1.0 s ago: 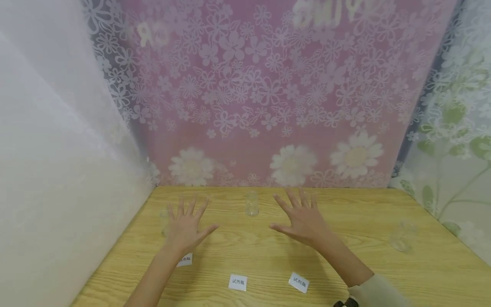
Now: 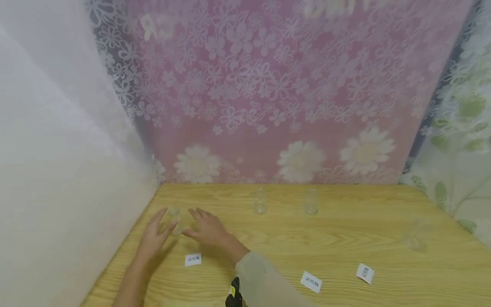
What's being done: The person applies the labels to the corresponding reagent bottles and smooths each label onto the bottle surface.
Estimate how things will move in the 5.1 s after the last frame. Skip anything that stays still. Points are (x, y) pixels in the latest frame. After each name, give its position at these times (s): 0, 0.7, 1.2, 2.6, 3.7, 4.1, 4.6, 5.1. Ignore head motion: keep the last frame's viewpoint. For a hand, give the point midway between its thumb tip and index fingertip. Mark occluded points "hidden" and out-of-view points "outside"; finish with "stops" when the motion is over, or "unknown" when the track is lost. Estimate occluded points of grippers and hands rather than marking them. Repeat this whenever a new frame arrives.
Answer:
small clear glass bottle: (176, 221) (180, 223) (187, 227) (192, 232) stops
white printed label: (193, 259) (193, 259) (193, 259) (193, 259) (195, 257) (195, 255) (200, 251) (200, 251)
left hand: (176, 214) (183, 218) (189, 223) (190, 245) (200, 256) (199, 254) (198, 248) (198, 249)
right hand: (192, 219) (190, 219) (197, 223) (205, 248) (206, 255) (207, 251) (210, 244) (210, 244)

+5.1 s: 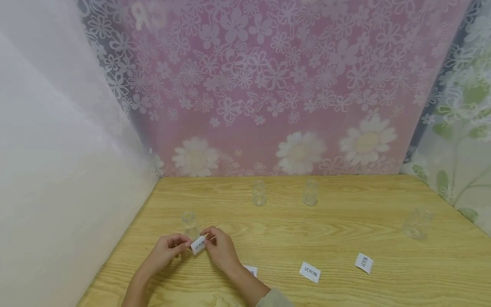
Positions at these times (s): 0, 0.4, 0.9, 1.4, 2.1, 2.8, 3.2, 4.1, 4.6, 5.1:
white label backing paper: hidden hidden hidden hidden (187, 248) (177, 250) (174, 251) hidden hidden hidden
left hand: (196, 242) (196, 243) (198, 244) (198, 244) (189, 243) (175, 248) (174, 246) (195, 239) (203, 242) (202, 239)
right hand: (208, 237) (206, 242) (198, 244) (199, 242) (204, 238) (211, 235) (210, 235) (211, 236) (205, 237) (208, 233)

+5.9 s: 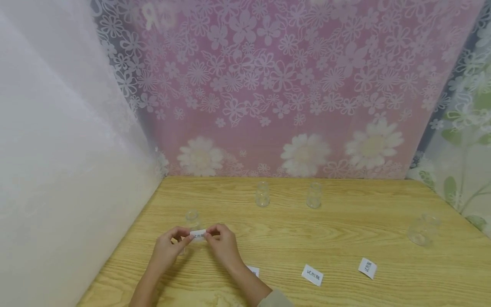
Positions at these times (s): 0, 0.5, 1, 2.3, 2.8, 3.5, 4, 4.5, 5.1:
left hand: (198, 234) (193, 234) (193, 233) (192, 231) (193, 224) (194, 226) (193, 226) (192, 225) (196, 228)
right hand: (211, 233) (206, 233) (206, 231) (207, 228) (201, 224) stops

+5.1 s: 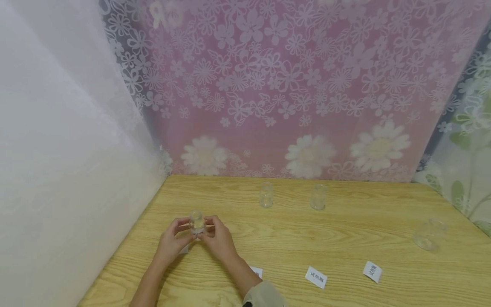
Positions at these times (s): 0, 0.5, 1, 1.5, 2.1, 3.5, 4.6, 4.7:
small clear glass bottle: (266, 195) (266, 195) (266, 195) (266, 195) (266, 195) (264, 198) (259, 210) (258, 212)
left hand: (200, 227) (197, 226) (197, 227) (197, 226) (197, 211) (266, 194) (260, 206) (259, 208)
right hand: (206, 226) (208, 224) (209, 224) (209, 225) (235, 205) (274, 193) (268, 206) (268, 207)

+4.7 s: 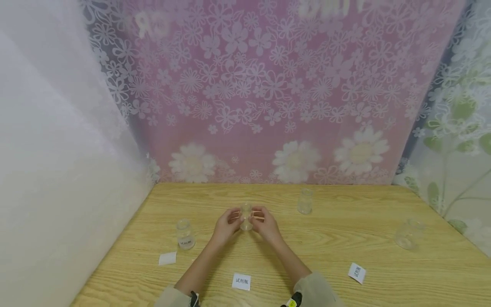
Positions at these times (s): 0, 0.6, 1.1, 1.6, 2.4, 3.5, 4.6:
small clear glass bottle: (246, 217) (241, 225) (236, 231) (232, 235) stops
white printed label: (242, 281) (242, 281) (242, 281) (242, 281) (242, 281) (242, 278) (244, 272)
left hand: (247, 213) (243, 220) (238, 226) (233, 232) (236, 246) (247, 277) (248, 271)
right hand: (256, 211) (251, 219) (245, 225) (241, 230) (250, 245) (251, 276) (253, 268)

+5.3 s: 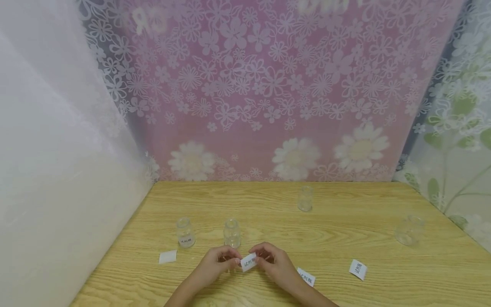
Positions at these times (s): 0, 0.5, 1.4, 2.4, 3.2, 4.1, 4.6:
white printed label: (249, 262) (249, 262) (245, 266) (247, 259) (248, 253) stops
white label backing paper: hidden hidden hidden (243, 259) (232, 255) (225, 275) (224, 275)
left hand: (246, 258) (247, 261) (248, 263) (246, 258) (231, 252) (225, 265) (225, 264)
right hand: (257, 253) (257, 252) (252, 263) (257, 257) (260, 252) stops

